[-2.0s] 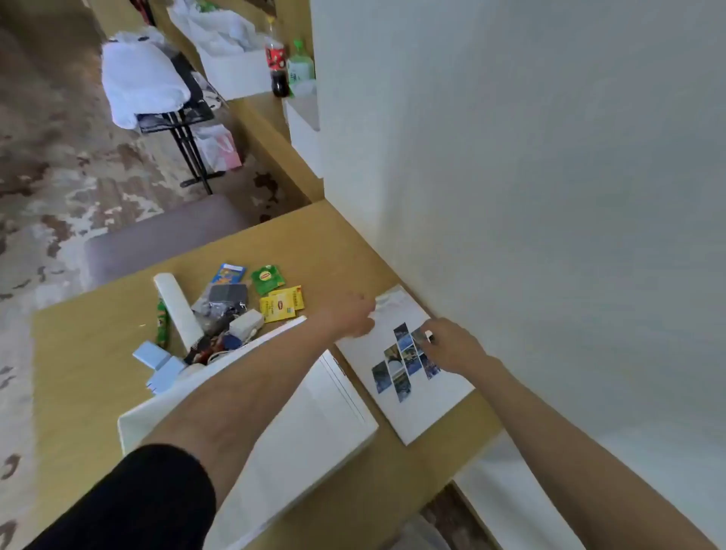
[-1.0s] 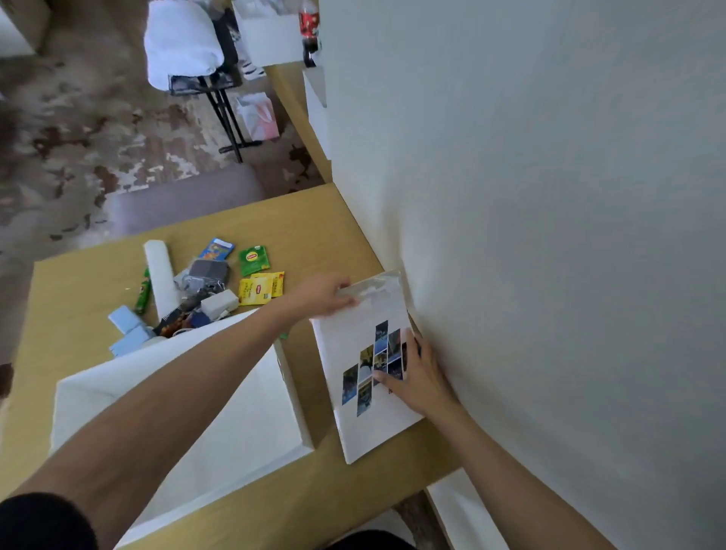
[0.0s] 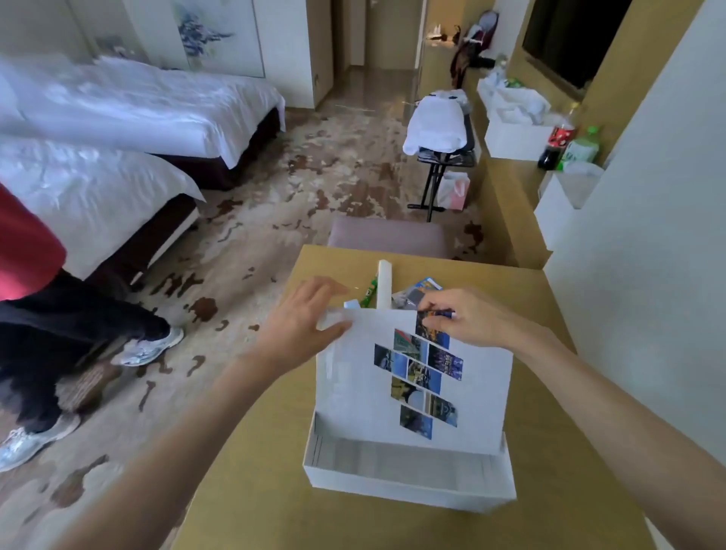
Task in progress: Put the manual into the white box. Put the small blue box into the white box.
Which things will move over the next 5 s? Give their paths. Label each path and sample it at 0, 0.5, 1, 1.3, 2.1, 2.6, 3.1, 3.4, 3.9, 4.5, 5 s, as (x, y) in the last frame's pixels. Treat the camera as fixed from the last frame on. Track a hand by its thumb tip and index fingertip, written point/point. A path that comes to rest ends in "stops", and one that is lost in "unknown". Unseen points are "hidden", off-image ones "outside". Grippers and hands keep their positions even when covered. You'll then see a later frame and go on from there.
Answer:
white manual with photo cover: (412, 380) (408, 429) (405, 435) (406, 438) (404, 431) stops
small light blue box: (358, 330) (358, 330) (358, 330) (358, 330) (361, 327) (352, 317) (304, 324) (320, 320) (383, 422) (362, 463) (345, 471)
small light blue box: (352, 304) (352, 304) (352, 304) (352, 304) (352, 304) (352, 304) (348, 308) (373, 292) (423, 414) (405, 461) (377, 476)
black comb: (398, 322) (398, 322) (398, 322) (398, 322) (387, 325) (371, 332) (378, 329) stops
left hand: (347, 322)/(343, 287) (355, 378)/(378, 359) (371, 455)/(388, 389) (371, 462)/(391, 397) (358, 325)/(360, 318) (352, 320)/(345, 316) (305, 318)/(306, 321) (323, 312)/(326, 313) (384, 437)/(388, 407) (352, 467)/(360, 437) (330, 450)/(340, 448)
right hand: (423, 319)/(423, 324) (426, 387)/(416, 365) (416, 442)/(407, 392) (426, 463)/(406, 404) (399, 327)/(394, 317) (378, 328)/(375, 321) (350, 313)/(350, 303) (375, 290)/(369, 275) (424, 406)/(415, 386) (401, 471)/(393, 440) (375, 485)/(367, 461)

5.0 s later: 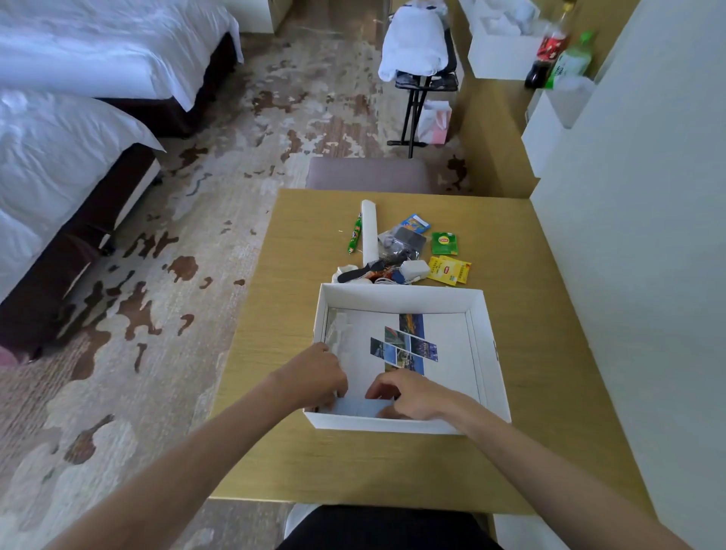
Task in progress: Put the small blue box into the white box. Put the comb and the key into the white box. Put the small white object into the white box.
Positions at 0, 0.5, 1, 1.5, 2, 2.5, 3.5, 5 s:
black comb: (369, 269) (369, 269) (369, 269) (369, 269) (379, 271) (350, 225) (387, 383) (387, 383)
keys with brown fob: (381, 274) (381, 274) (381, 274) (381, 274) (380, 274) (374, 265) (397, 331) (392, 344)
left hand: (329, 389)/(339, 386) (338, 394)/(335, 388) (355, 324)/(369, 307) (351, 257)/(363, 256) (367, 272)/(366, 268) (339, 248)/(338, 245) (369, 341)/(372, 333) (343, 284)/(335, 280)
right hand: (375, 416)/(366, 395) (372, 417)/(365, 400) (400, 347)/(392, 342) (421, 259)/(415, 259) (390, 272)/(384, 265) (378, 257)/(383, 262) (397, 316)/(394, 329) (357, 294)/(354, 285)

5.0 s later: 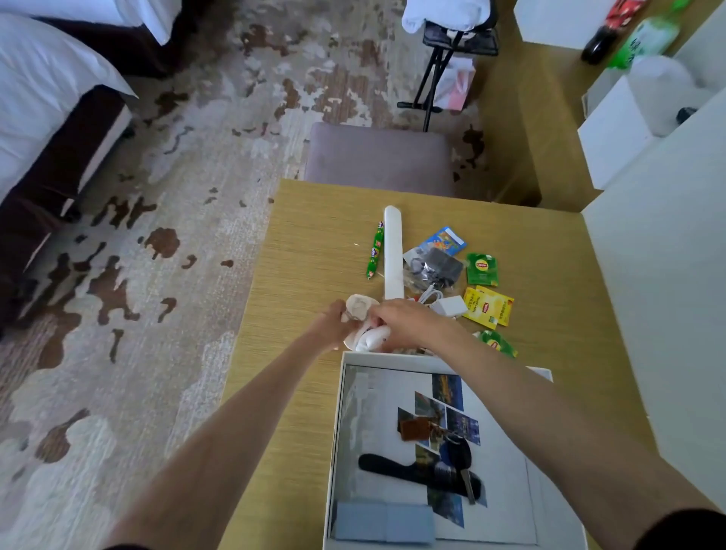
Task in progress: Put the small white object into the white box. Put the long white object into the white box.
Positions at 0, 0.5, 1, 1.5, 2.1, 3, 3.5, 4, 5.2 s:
white earbud case: (373, 337) (406, 306) (445, 411) (434, 463) (428, 441) stops
bundled white socks: (358, 318) (370, 318) (361, 309) (389, 406) (398, 382) (391, 386) (363, 406) (375, 403) (375, 403)
left hand: (361, 324)/(350, 314) (359, 328)/(351, 312) (351, 326)/(348, 305) (391, 428)/(382, 393) (384, 412)/(395, 397) (379, 409)/(369, 385) (348, 411)/(339, 376) (351, 401)/(351, 359) (398, 294)/(372, 278)
right hand: (380, 343)/(376, 329) (395, 322)/(405, 301) (439, 428)/(438, 399) (436, 473)/(429, 439) (444, 395)/(448, 368) (395, 417)/(400, 383) (390, 423)/(380, 403) (429, 407)/(416, 391) (445, 326)/(443, 304)

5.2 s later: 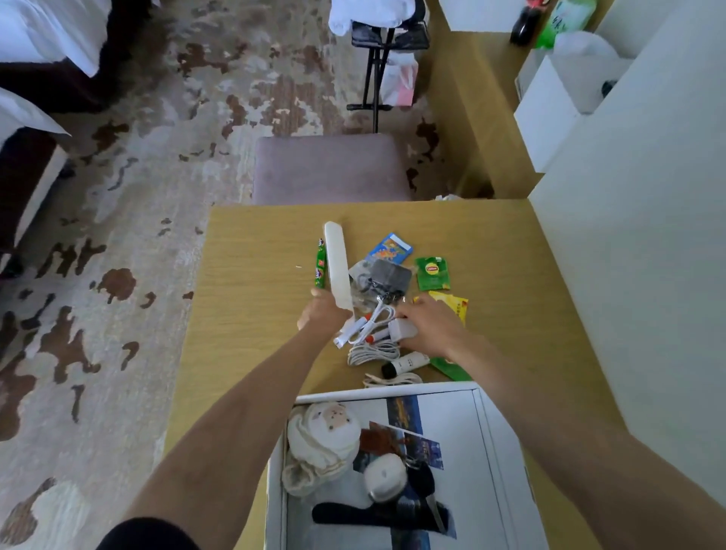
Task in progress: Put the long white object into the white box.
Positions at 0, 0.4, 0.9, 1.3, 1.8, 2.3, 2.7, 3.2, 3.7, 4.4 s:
long white case: (338, 268) (329, 265) (370, 337) (407, 423) (416, 433) (422, 451) (406, 437) (395, 539) outside outside
white charger block: (403, 329) (434, 318) (516, 472) outside outside outside outside outside hidden hidden
left hand: (348, 313)/(320, 300) (333, 317)/(325, 309) (358, 448)/(339, 435) (356, 508)/(345, 474) (353, 506)/(353, 481) (362, 513)/(363, 500) (350, 509)/(347, 495) (347, 547)/(355, 516) outside (365, 494)/(369, 485)
right hand: (398, 342)/(394, 319) (425, 337)/(428, 308) (501, 450)/(481, 421) outside/(447, 541) outside outside outside outside/(434, 543) outside (451, 511)/(433, 484)

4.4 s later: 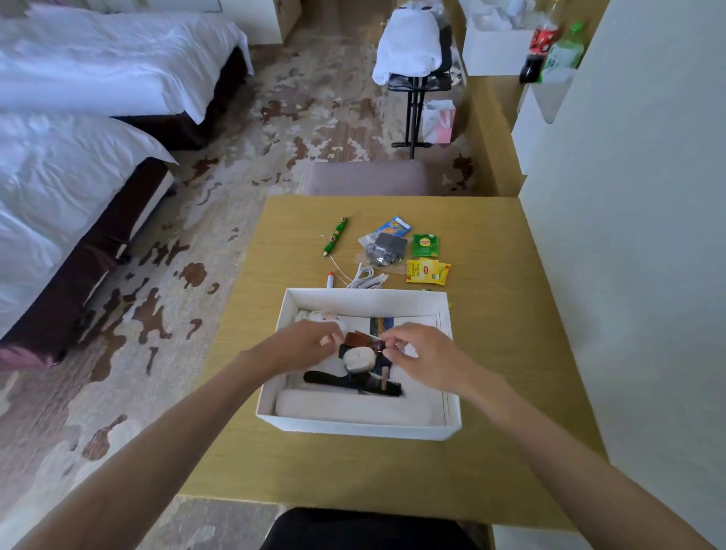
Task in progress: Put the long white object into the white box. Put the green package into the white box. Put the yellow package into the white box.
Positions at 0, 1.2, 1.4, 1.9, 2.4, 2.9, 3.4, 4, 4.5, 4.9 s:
green tea packet: (425, 246) (432, 243) (430, 244) (443, 279) (399, 329) (400, 361) (427, 400) (415, 396) stops
green tea packet: hidden (462, 293) (475, 284) (485, 275) (407, 337) (402, 364) (428, 403) (416, 398) stops
left hand: (334, 342)/(340, 344) (434, 250)/(425, 231) (431, 242)/(425, 232) (439, 263)/(441, 279) (400, 321)/(405, 324) (397, 346)/(401, 340) (423, 378)/(426, 378) (402, 279)/(412, 283) (419, 267)/(421, 255) (416, 274)/(415, 262)
right hand: (386, 349)/(379, 339) (465, 294)/(472, 287) (477, 286)/(485, 280) (493, 260)/(491, 258) (405, 310)/(412, 311) (428, 341)/(430, 336) (446, 360)/(453, 353) (463, 291)/(461, 294) (436, 280)/(439, 262) (434, 289)/(442, 267)

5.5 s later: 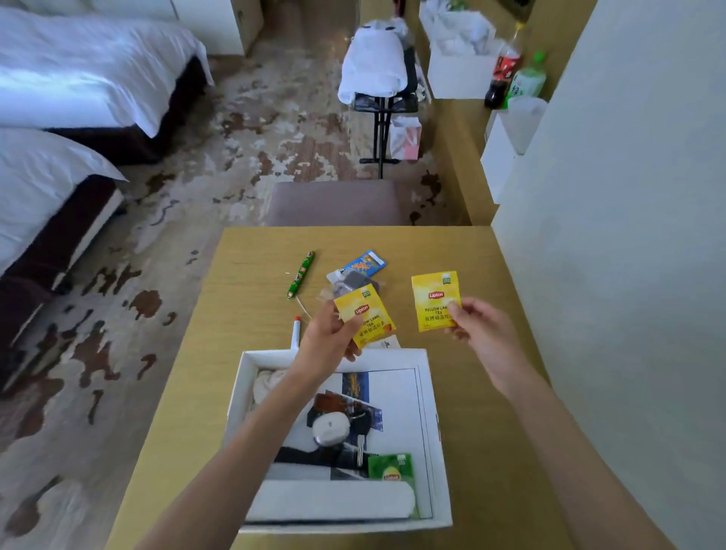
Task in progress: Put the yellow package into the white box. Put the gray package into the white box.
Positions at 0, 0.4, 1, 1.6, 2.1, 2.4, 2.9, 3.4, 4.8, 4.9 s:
yellow tea packet: (364, 315) (353, 380) (372, 427) (387, 458) (388, 451) (398, 451) (396, 476) (397, 482) stops
yellow tea packet: (437, 301) (375, 378) (373, 430) (388, 460) (390, 453) (400, 452) (399, 478) stops
gray item in clear bag: (355, 284) (355, 284) (355, 284) (355, 284) (355, 284) (355, 284) (355, 284) (355, 284) (378, 275) (378, 306)
small white tube with orange cap: (296, 332) (296, 332) (296, 332) (296, 332) (296, 332) (296, 332) (296, 332) (296, 332) (283, 299) (286, 304)
left hand: (359, 317)/(355, 314) (337, 377)/(355, 387) (351, 433)/(361, 428) (342, 500)/(354, 488) (342, 499)/(356, 485) (342, 501)/(355, 486) (342, 502)/(354, 487) (337, 410)/(347, 406) (291, 289)/(280, 295) (296, 297)/(286, 305)
right hand: (448, 305)/(442, 307) (389, 380)/(397, 390) (365, 428)/(364, 415) (381, 463)/(376, 441) (382, 450)/(376, 427) (410, 435)/(384, 423) (407, 462)/(391, 458) (397, 368)/(380, 355) (354, 291)/(379, 266) (361, 330)/(383, 282)

